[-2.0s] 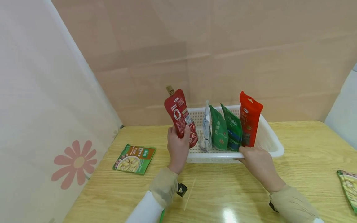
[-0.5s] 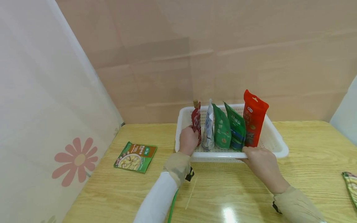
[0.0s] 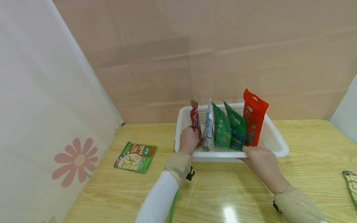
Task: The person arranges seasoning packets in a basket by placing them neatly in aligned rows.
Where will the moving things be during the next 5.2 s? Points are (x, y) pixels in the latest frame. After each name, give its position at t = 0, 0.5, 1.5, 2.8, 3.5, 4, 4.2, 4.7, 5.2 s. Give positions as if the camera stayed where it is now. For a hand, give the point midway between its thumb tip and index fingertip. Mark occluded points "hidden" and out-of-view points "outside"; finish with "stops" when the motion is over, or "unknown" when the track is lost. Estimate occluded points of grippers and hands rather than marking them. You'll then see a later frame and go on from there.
left hand: (199, 131) (201, 133) (200, 136) (200, 137) (200, 138) (198, 133) (198, 133) (194, 135) (184, 150)

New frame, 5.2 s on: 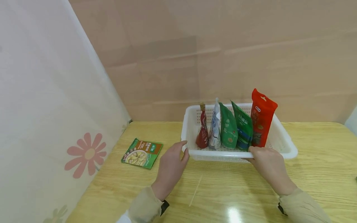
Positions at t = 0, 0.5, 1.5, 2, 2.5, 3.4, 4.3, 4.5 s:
green and orange soup seasoning packet: (142, 154) (142, 154) (143, 154) (145, 152) (145, 152) (149, 148) (150, 121) (167, 122)
left hand: (189, 148) (164, 156) (137, 160) (132, 156) (134, 161) (141, 154) (149, 133) (164, 135)

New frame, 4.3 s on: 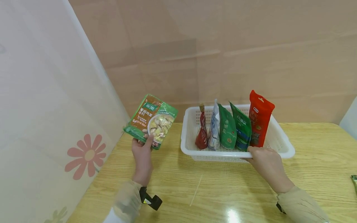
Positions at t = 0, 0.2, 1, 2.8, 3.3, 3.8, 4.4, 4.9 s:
green and orange soup seasoning packet: (151, 121) (168, 123) (210, 141) (231, 144) (228, 147) (224, 149) (210, 155) (203, 153)
left hand: (150, 134) (164, 136) (207, 152) (203, 152) (223, 162) (217, 161) (210, 159) (207, 157)

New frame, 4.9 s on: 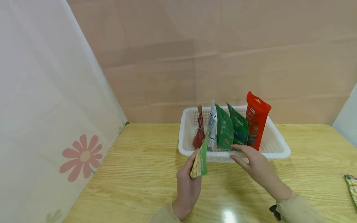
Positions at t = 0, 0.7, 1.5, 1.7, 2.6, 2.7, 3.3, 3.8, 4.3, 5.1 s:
green and orange soup seasoning packet: (201, 153) (196, 145) (174, 133) (172, 133) (172, 120) (172, 119) (183, 115) (192, 116) (196, 118) (197, 122)
left hand: (205, 157) (200, 154) (185, 142) (185, 139) (183, 129) (183, 127) (187, 126) (195, 127) (199, 126) (200, 130)
right hand: (234, 155) (246, 162) stops

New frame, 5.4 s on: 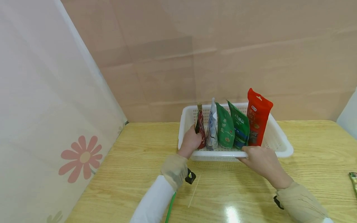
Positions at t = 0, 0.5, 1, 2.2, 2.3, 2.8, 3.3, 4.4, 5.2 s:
left hand: (201, 130) (202, 130) (200, 132) (202, 133) (201, 133) (201, 133) (200, 132) (189, 123) (210, 163)

